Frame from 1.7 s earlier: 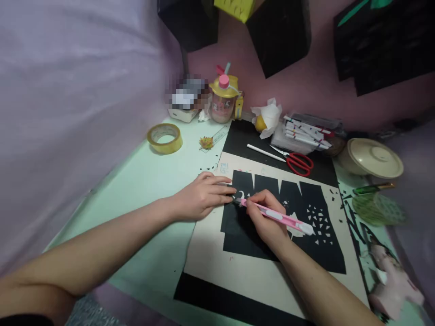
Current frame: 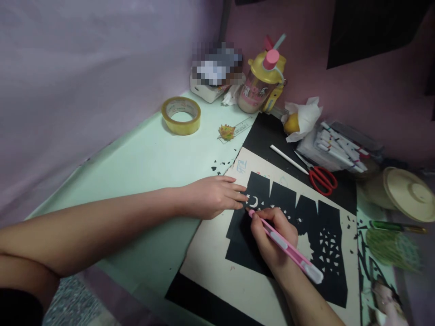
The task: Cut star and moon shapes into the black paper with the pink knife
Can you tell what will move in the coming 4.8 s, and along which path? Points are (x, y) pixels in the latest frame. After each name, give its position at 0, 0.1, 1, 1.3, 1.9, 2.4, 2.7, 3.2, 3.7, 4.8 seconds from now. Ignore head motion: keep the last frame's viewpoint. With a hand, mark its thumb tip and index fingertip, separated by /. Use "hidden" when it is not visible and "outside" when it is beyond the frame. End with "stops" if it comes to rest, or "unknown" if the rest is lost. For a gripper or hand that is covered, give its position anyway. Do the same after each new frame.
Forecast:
pink craft knife: (283, 244) (284, 245) (271, 255) (274, 256) (273, 258) (273, 258) (272, 258) (264, 260) (269, 262) (269, 262)
right hand: (255, 213)/(257, 223) (256, 213)/(257, 222) (251, 216)/(250, 221) (252, 218)/(251, 224) (251, 219)/(250, 225) (251, 218)/(250, 223) (250, 218)/(249, 223) stops

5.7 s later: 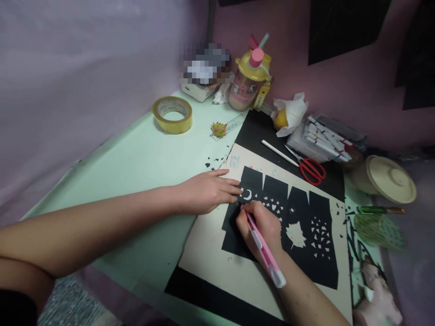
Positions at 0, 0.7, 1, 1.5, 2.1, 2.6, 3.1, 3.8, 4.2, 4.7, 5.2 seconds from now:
pink craft knife: (264, 245) (285, 230) (293, 219) (285, 194) (277, 197) (277, 197) (279, 199) (278, 206) (279, 206) (278, 206) (281, 204)
left hand: (224, 198)/(235, 203) (225, 201)/(237, 203) (225, 218)/(240, 211) (222, 217)/(238, 209) (222, 213)/(237, 209) stops
right hand: (244, 210)/(243, 217) (255, 201)/(258, 198) (261, 202)/(263, 195) (257, 194)/(255, 192) (250, 201)/(246, 199) (249, 199)/(247, 199) (250, 199)/(248, 199) (248, 202)/(248, 203) (248, 203)/(249, 204) (248, 203)/(248, 203) (251, 201)/(252, 202)

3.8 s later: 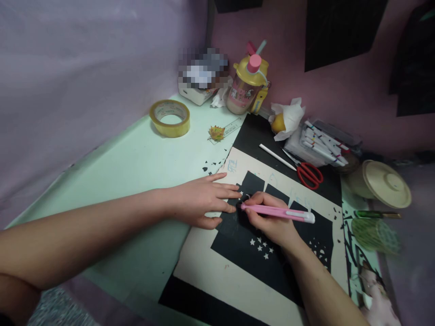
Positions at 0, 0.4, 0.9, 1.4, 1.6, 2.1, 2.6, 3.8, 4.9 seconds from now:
pink craft knife: (277, 212) (277, 212) (276, 212) (279, 210) (283, 205) (283, 211) (278, 226) (276, 229) (263, 247)
right hand: (246, 208)/(246, 209) (246, 209)/(247, 210) (246, 209)/(246, 209) (249, 206)/(250, 208) (253, 200)/(254, 204) (255, 205)/(256, 208) (250, 208)/(249, 211) (248, 210)/(248, 213) (242, 214)/(241, 220)

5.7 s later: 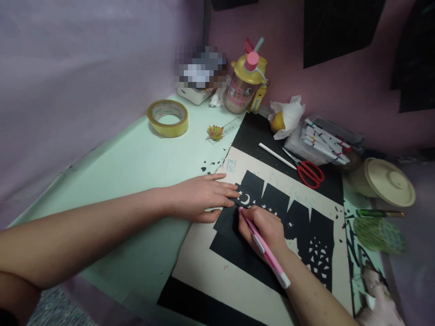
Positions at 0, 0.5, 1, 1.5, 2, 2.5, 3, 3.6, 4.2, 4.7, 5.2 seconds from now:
pink craft knife: (263, 246) (261, 249) (263, 248) (265, 247) (274, 234) (275, 227) (280, 224) (279, 218) (277, 221) (270, 235) (272, 233)
right hand: (242, 214)/(240, 218) (242, 217)/(240, 225) (242, 216)/(240, 223) (242, 215)/(243, 224) (245, 213)/(244, 215) (245, 211)/(246, 214) (249, 210)/(247, 207) (255, 206)/(248, 207) (253, 209)/(248, 208) (247, 216)/(244, 214) (247, 213)/(244, 214)

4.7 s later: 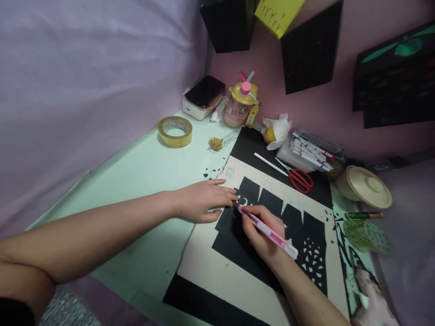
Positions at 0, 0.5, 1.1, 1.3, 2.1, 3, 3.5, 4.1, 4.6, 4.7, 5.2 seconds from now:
pink craft knife: (266, 231) (268, 230) (270, 227) (271, 226) (273, 221) stops
right hand: (246, 215)/(243, 213) (246, 213)/(244, 215) (248, 213)/(245, 217) (249, 212)/(246, 216) (251, 210)/(250, 212) (249, 210)/(248, 212) (251, 209)/(249, 211) (253, 211)/(251, 209) (252, 213)/(247, 212) stops

